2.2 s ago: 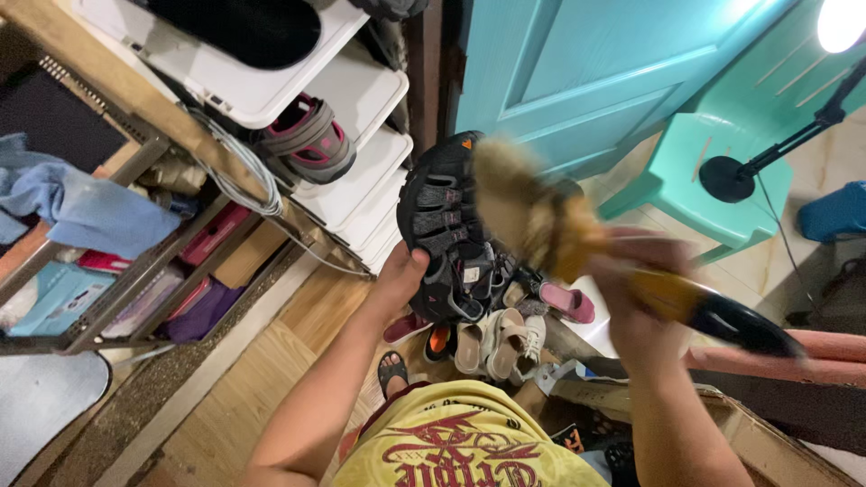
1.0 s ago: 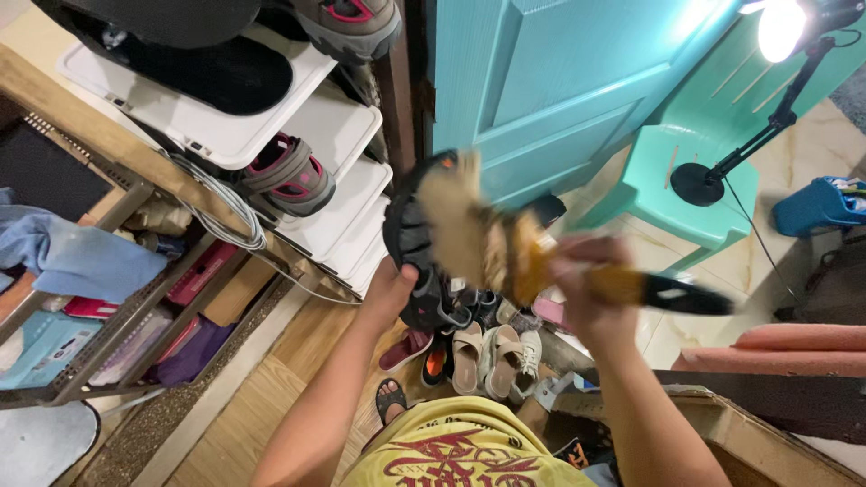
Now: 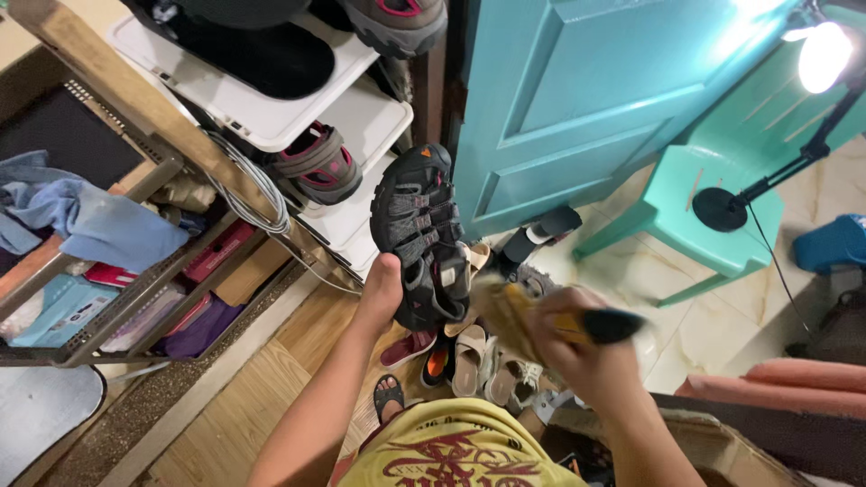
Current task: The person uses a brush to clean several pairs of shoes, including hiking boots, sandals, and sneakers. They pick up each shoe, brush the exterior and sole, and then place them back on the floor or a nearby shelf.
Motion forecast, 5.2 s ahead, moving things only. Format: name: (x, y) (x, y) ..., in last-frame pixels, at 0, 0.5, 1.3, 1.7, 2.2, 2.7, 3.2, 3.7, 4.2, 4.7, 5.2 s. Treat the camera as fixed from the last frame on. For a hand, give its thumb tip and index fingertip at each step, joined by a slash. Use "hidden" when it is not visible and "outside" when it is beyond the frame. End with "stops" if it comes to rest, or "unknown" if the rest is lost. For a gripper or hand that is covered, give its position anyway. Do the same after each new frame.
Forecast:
paintbrush with yellow and black handle: (548, 325) (506, 289) (572, 266) (518, 311) (546, 307) (556, 302) (569, 266) (603, 288) (643, 301) (653, 330) (692, 358)
black and grey closed-toe sandal: (419, 237) (408, 251) (419, 269) (400, 264) (403, 272) (407, 266) (419, 267) (440, 270) (482, 270) (511, 273) (551, 265)
left hand: (388, 257)/(410, 243) (394, 255)/(414, 249) (392, 269)/(401, 255) (379, 252)/(400, 240) (379, 253)/(401, 248) (386, 248)/(407, 251) (397, 247)/(417, 243) (418, 248)/(437, 240) (459, 252)/(477, 249) (493, 250)/(512, 255) (536, 261)/(540, 244)
right hand: (524, 325)/(533, 315) (516, 283)/(538, 276) (573, 276)/(598, 273) (517, 305)/(530, 295) (543, 305)/(537, 294) (560, 301)/(561, 294) (583, 281)/(600, 271) (605, 302)/(623, 298) (646, 322)/(654, 324) (673, 343)/(678, 342) (700, 387)/(720, 377)

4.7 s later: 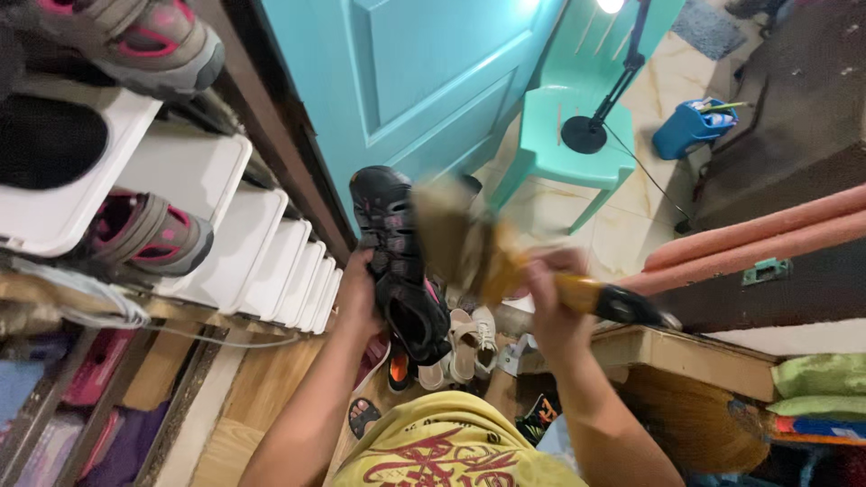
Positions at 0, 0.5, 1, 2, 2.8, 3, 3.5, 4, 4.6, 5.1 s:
paintbrush with yellow and black handle: (514, 268) (547, 280) (502, 272) (547, 257) (486, 262) (426, 259) (424, 277) (402, 274) (360, 266) (368, 261)
black and grey closed-toe sandal: (398, 264) (426, 242) (451, 272) (429, 269) (379, 245) (363, 245) (328, 239) (297, 255) (294, 258) (288, 250)
left hand: (371, 250)/(393, 246) (409, 245)/(410, 227) (425, 274)/(423, 244) (403, 269)/(405, 250) (352, 249)/(348, 233) (344, 244)/(340, 230) (302, 242)/(293, 225) (263, 260)/(255, 251) (267, 263)/(255, 248) (266, 264)/(249, 244)
right hand: (532, 273)/(538, 270) (561, 302)/(573, 287) (518, 284)/(528, 281) (536, 267)/(550, 269) (474, 254)/(482, 250) (434, 260)/(446, 254) (417, 274)/(425, 265) (397, 291)/(404, 277) (371, 273)/(381, 263) (384, 251)/(391, 246)

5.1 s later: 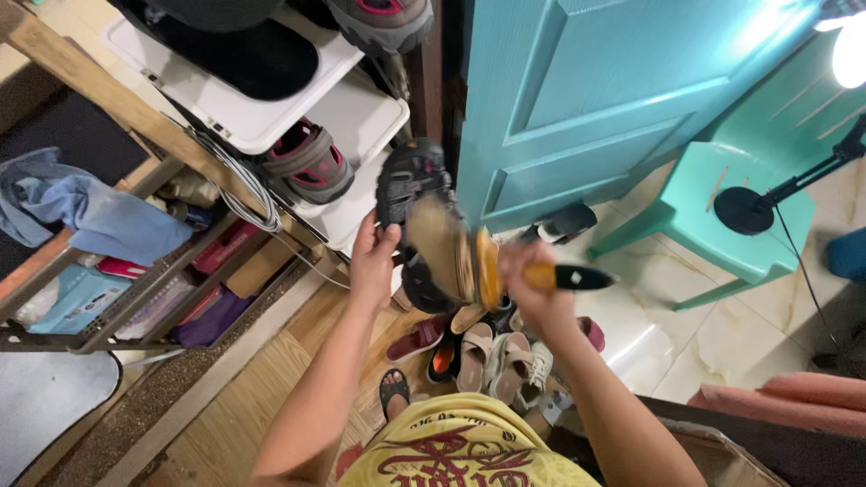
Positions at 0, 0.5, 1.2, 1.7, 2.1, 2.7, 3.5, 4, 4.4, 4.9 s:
paintbrush with yellow and black handle: (490, 268) (534, 290) (624, 266) (486, 268) (501, 262) (512, 280) (452, 266) (394, 237) (388, 224) (411, 135)
black and grey closed-toe sandal: (417, 223) (414, 222) (418, 205) (411, 193) (419, 195) (440, 204) (388, 220) (346, 220) (340, 210) (327, 198)
grey and pink shoe with strap: (306, 160) (306, 160) (306, 160) (306, 160) (306, 160) (340, 130) (349, 89) stops
left hand: (395, 228)/(388, 204) (387, 223)/(380, 200) (384, 198)/(386, 190) (381, 201)/(380, 188) (357, 208)/(276, 158) (357, 159)/(322, 131) (381, 226)/(368, 203) (383, 263)/(358, 241) (374, 242)/(353, 232) (373, 235)/(358, 210)
right hand: (509, 265)/(517, 265) (526, 285)/(539, 283) (620, 259)/(630, 247) (463, 271)/(476, 254) (473, 254)/(489, 243) (485, 268)/(501, 256) (437, 267)/(441, 251) (389, 244)/(380, 224) (378, 225)/(368, 202) (387, 128)/(396, 95)

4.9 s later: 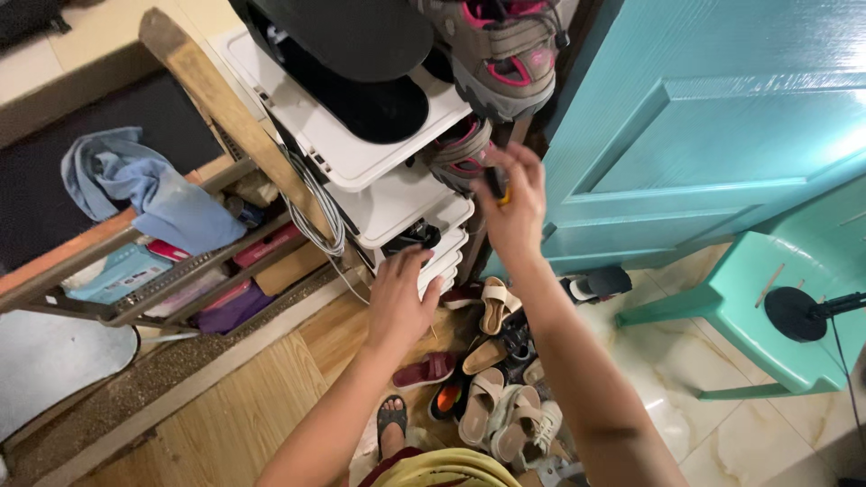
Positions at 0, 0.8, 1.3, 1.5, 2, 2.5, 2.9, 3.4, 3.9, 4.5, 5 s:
paintbrush with yellow and black handle: (502, 195) (538, 103) (558, 118) (568, 131) (551, 100) (606, 162) (615, 186) (689, 302) (648, 327) (647, 322) (637, 316)
grey hiking shoe with pink laces: (501, 51) (501, 51) (494, 57) (509, 69) (513, 78) (525, 112) (542, 117) (581, 190) (553, 222) (575, 223) (570, 221)
left hand: (437, 281)/(428, 253) (466, 176)/(467, 137) (459, 178)/(461, 131) (462, 149)/(479, 99) (465, 85)/(495, 46) (433, 71)/(461, 15) (484, 52)/(501, 22) (443, 24)/(449, 16) (372, 56)/(382, 29) (476, 212)/(452, 160) (457, 203)/(433, 167)
right hand: (478, 182)/(497, 154) (478, 120)/(547, 57) (496, 119)/(572, 79) (500, 134)/(586, 71) (503, 119)/(549, 54) (548, 169)/(597, 99) (560, 179)/(616, 131) (617, 277)/(682, 252) (591, 304)/(645, 284) (600, 303)/(650, 280) (591, 298)/(639, 277)

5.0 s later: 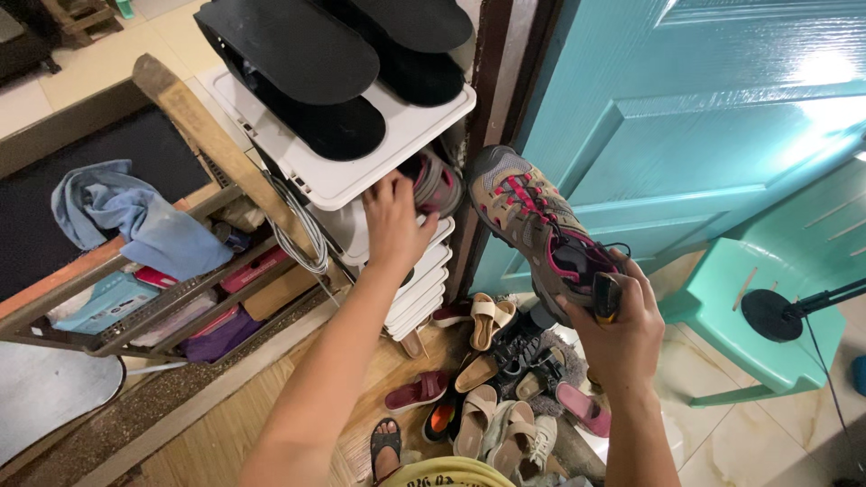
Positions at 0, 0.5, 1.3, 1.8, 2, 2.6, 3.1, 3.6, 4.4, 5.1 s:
paintbrush with yellow and black handle: (605, 311) (502, 242) (431, 185) (565, 346) (590, 391) (534, 411) (529, 398) (550, 436) (617, 429) (581, 440)
black and grey closed-toe sandal: (516, 352) (516, 352) (516, 352) (516, 352) (516, 352) (516, 352) (517, 351) (518, 390) (472, 336) (463, 329)
grey and pink shoe with strap: (432, 183) (392, 224) (380, 213) (380, 231) stops
grey hiking shoe with pink laces: (539, 227) (448, 192) (419, 178) (434, 193) stops
left hand: (434, 217)/(410, 185) (398, 261)/(382, 222) (398, 243)/(360, 198) (463, 352)/(460, 316) (471, 378)/(461, 375) (470, 385)/(476, 376) (470, 386)/(471, 379) (486, 352)/(528, 387) (430, 302)/(500, 311) (425, 310)/(490, 304)
right hand: (562, 297)/(604, 274) (471, 242)/(494, 204) (410, 195)/(429, 155) (561, 329)/(570, 342) (577, 391)/(587, 394) (508, 384)/(511, 367) (503, 374)/(505, 366) (517, 469)/(513, 441) (642, 432)/(653, 442) (612, 433)/(619, 437)

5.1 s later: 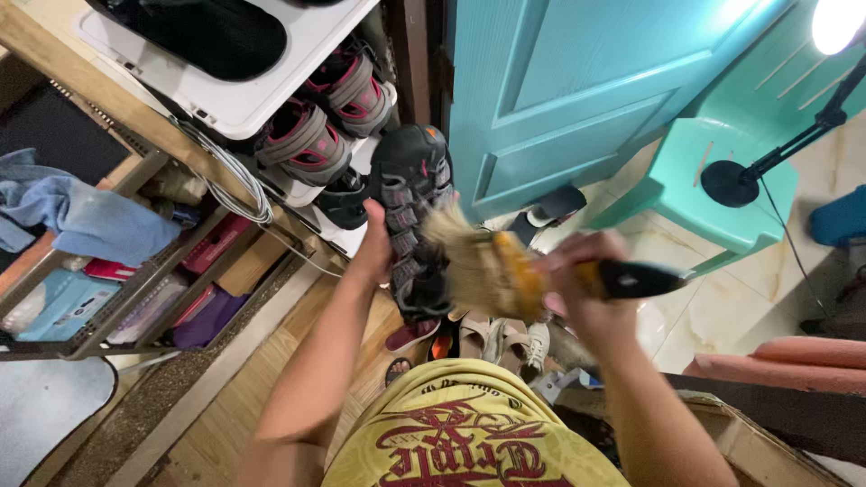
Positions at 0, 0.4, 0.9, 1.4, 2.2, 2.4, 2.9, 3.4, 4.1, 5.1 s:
paintbrush with yellow and black handle: (534, 277) (538, 267) (573, 236) (502, 249) (486, 287) (507, 294) (554, 278) (536, 336) (499, 282) (510, 288)
black and grey closed-toe sandal: (413, 221) (406, 220) (402, 235) (394, 219) (419, 208) (402, 199) (400, 199) (421, 213) (429, 226) (424, 215)
left hand: (365, 205)/(437, 192) (354, 207)/(418, 193) (338, 209)/(419, 197) (334, 192)/(412, 195) (391, 213)/(419, 180) (360, 198)/(424, 178) (346, 194)/(426, 162) (409, 206)/(441, 190) (395, 204)/(452, 209) (392, 235)/(416, 191)
right hand: (562, 261)/(570, 265) (551, 247)/(560, 250) (626, 250)/(615, 258) (545, 248)/(560, 253) (492, 309)/(502, 304) (507, 295)/(517, 290) (534, 275)/(536, 280) (561, 389)/(593, 394) (500, 339)/(502, 330) (509, 300)/(515, 298)

